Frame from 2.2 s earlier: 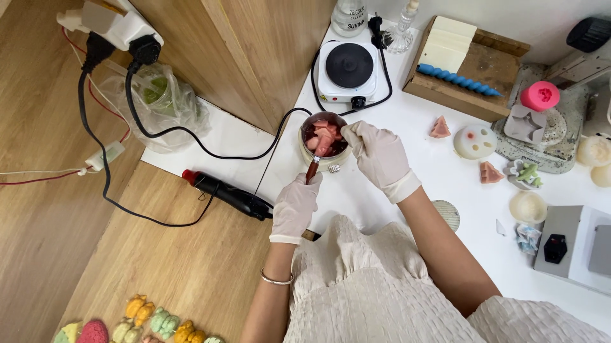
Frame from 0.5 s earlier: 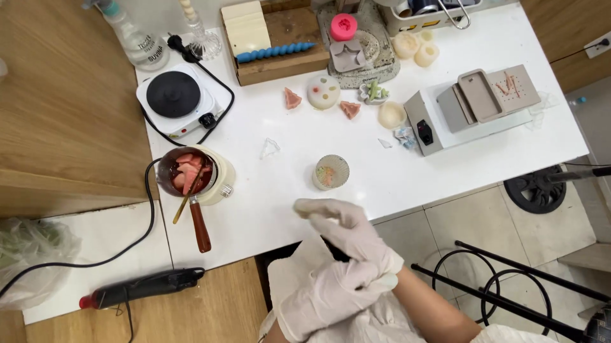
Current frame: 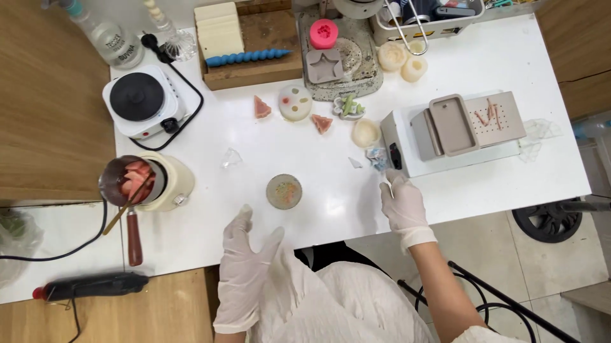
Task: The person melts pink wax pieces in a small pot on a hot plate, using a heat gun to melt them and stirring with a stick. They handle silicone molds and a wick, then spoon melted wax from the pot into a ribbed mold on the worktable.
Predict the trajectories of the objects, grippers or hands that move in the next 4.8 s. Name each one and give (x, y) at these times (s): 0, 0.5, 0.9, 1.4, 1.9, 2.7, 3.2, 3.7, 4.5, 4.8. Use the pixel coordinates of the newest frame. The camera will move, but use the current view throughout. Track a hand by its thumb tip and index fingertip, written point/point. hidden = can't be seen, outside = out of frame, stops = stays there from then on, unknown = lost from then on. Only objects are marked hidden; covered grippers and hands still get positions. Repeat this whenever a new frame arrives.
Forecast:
grey rectangular silicone mold: (453, 125) (453, 125) (453, 125) (456, 131) (430, 158) (404, 195) (425, 156) (417, 155) (471, 91) (489, 60)
white box machine with perforated metal top: (456, 133) (456, 133) (456, 133) (456, 133) (456, 133) (456, 133) (455, 139) (446, 145) (483, 98) (493, 80)
crumpled blue and white wrapper: (377, 157) (385, 170) (391, 181) hidden hidden (383, 185) stops
bunch of thin pink wax-coated strips: (490, 114) (490, 114) (490, 114) (490, 114) (479, 116) (547, 18) stops
left hand: (281, 236)/(250, 210) (322, 197)/(278, 168) (393, 173)/(371, 149) (466, 126)/(437, 135) (428, 155)/(415, 175) (391, 194)/(379, 211) (405, 163)/(403, 164) (397, 165)/(383, 167) (442, 110)/(420, 121) (455, 88)/(436, 96)
right hand: (383, 186)/(386, 176) (375, 182)/(374, 176) (415, 204)/(401, 179) (515, 118)/(523, 119) (488, 120)/(499, 114) (506, 184)/(502, 185) (544, 108)/(530, 111) (533, 83)/(496, 113) (553, 38)/(537, 59) (561, 22)/(541, 41)

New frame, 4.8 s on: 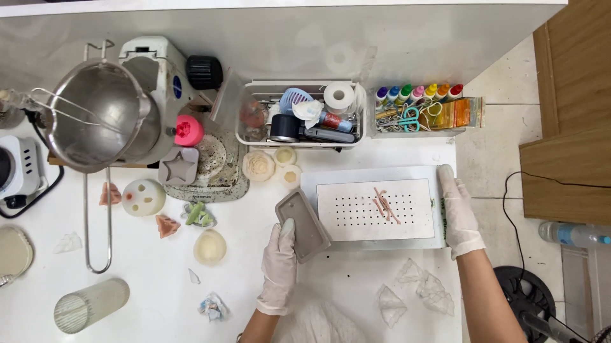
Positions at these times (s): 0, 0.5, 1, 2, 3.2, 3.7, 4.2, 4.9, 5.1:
grey rectangular silicone mold: (304, 225) (316, 194) (302, 203) (253, 268) stops
white box machine with perforated metal top: (374, 210) (384, 191) (390, 164) stops
round translucent silicone cup mold: (210, 248) (210, 248) (210, 248) (202, 250) outside outside outside (191, 323) (125, 310)
left hand: (291, 230)/(288, 223) (306, 193)/(310, 198) (284, 210)/(284, 222) (186, 255)/(183, 256) (151, 334)/(177, 327) outside/(179, 327) outside/(202, 341) outside outside
right hand: (445, 172)/(439, 177) (466, 152)/(457, 157) (492, 175)/(493, 184) outside outside outside outside (190, 334)/(202, 304) (120, 314)/(130, 294)

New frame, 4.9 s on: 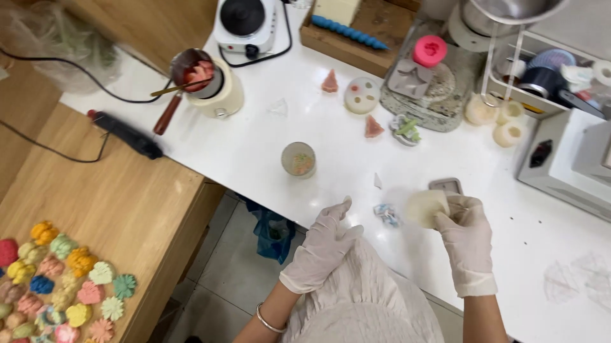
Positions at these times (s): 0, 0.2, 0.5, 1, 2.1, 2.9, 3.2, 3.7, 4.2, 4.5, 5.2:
small steel pot with wooden handle: (194, 71) (194, 71) (194, 71) (194, 71) (192, 63) (215, 75) (204, 72) (203, 70) (200, 69) (196, 66) (193, 71)
thin gold stirring spoon: (178, 88) (178, 88) (178, 88) (178, 88) hidden (180, 61) (192, 62) (198, 67) (179, 69) (185, 64) (210, 83)
round translucent silicone cup mold: (426, 209) (372, 174) (325, 161) (280, 199) (240, 147) stops
left hand: (358, 233)/(347, 201) (305, 234)/(301, 216) (259, 242)/(244, 226) (252, 204)/(261, 196) (145, 114)/(139, 116) (181, 108)/(181, 110) (171, 104)/(172, 109) (167, 101)/(171, 104) (169, 100)/(172, 107) (166, 97)/(172, 104) (137, 84)/(128, 61)
right hand: (437, 214)/(454, 195) (381, 172)/(383, 162) (331, 155)/(333, 144) (282, 193)/(279, 185) (152, 78)/(153, 70) (165, 53)/(168, 51) (172, 50)/(180, 49) (185, 56)/(188, 53) (162, 55)/(170, 57) (171, 47)/(179, 51) (131, 159)/(158, 145)

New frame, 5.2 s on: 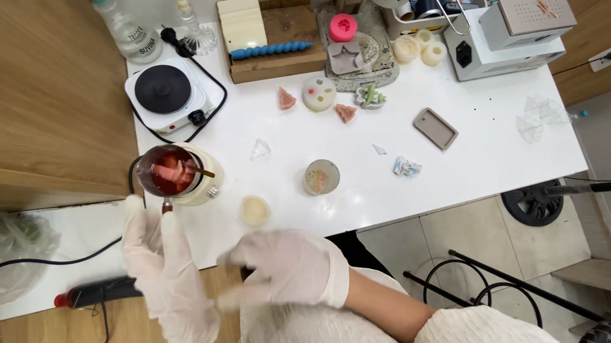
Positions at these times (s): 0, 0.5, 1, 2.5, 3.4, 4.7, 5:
left hand: (173, 220)/(134, 207) (341, 136)/(292, 110) (318, 225)/(302, 211) (321, 213)/(328, 200) (281, 254)/(275, 241) (286, 273)/(266, 267) (294, 276)/(275, 267)
right hand: (226, 296)/(232, 262) (373, 188)/(361, 186) (391, 44)/(387, 48) (342, 222)/(353, 208) (301, 244)/(296, 231) (287, 257)/(282, 253) (292, 247)/(294, 245)

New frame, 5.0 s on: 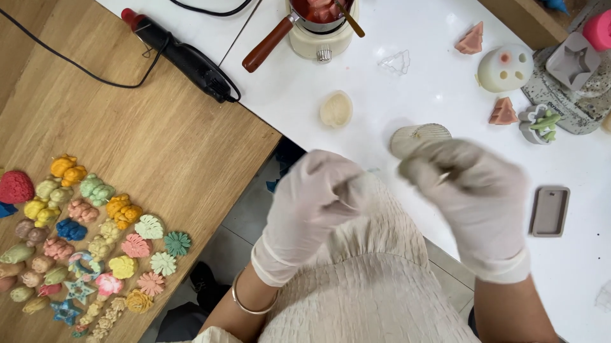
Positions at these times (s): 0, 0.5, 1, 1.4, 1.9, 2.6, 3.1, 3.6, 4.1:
candle wick with metal tab: (374, 171) (371, 174) (365, 177) (342, 148) (335, 106) (336, 108) (336, 108) (349, 110) (356, 142)
left hand: (367, 206)/(366, 182) (361, 180)/(358, 170) (352, 184)/(355, 162) (346, 171)/(334, 153) (279, 170)/(265, 143) (282, 169)/(271, 141) (322, 132)/(316, 117) (351, 108)/(344, 106) (346, 139)/(349, 141)
right hand: (400, 182)/(404, 183) (384, 169)/(384, 170) (381, 174)/(371, 167) (351, 154)/(350, 151) (340, 112)/(346, 106) (363, 121)/(363, 96) (409, 151)/(413, 138) (416, 178)/(421, 162) (358, 156)/(364, 135)

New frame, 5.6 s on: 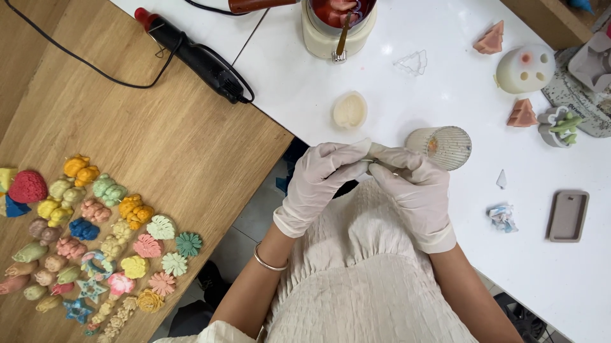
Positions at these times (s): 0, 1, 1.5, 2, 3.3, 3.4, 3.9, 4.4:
candle wick with metal tab: (368, 160) (378, 176) (406, 177) (398, 179) (398, 184) (400, 185) (402, 190) (395, 197)
left hand: (364, 171)/(358, 158) (372, 186)/(366, 178) (355, 184)/(354, 173) (390, 186)/(396, 161) (375, 196)/(400, 189) (383, 201)/(387, 183) (385, 206)/(391, 180) (389, 207)/(385, 186)
right hand: (377, 169)/(379, 157) (387, 185)/(391, 172) (413, 184)/(420, 173) (404, 190)/(411, 176) (408, 195)/(416, 178) (409, 197)/(417, 181) (414, 205)/(422, 189) (404, 206)/(406, 193)

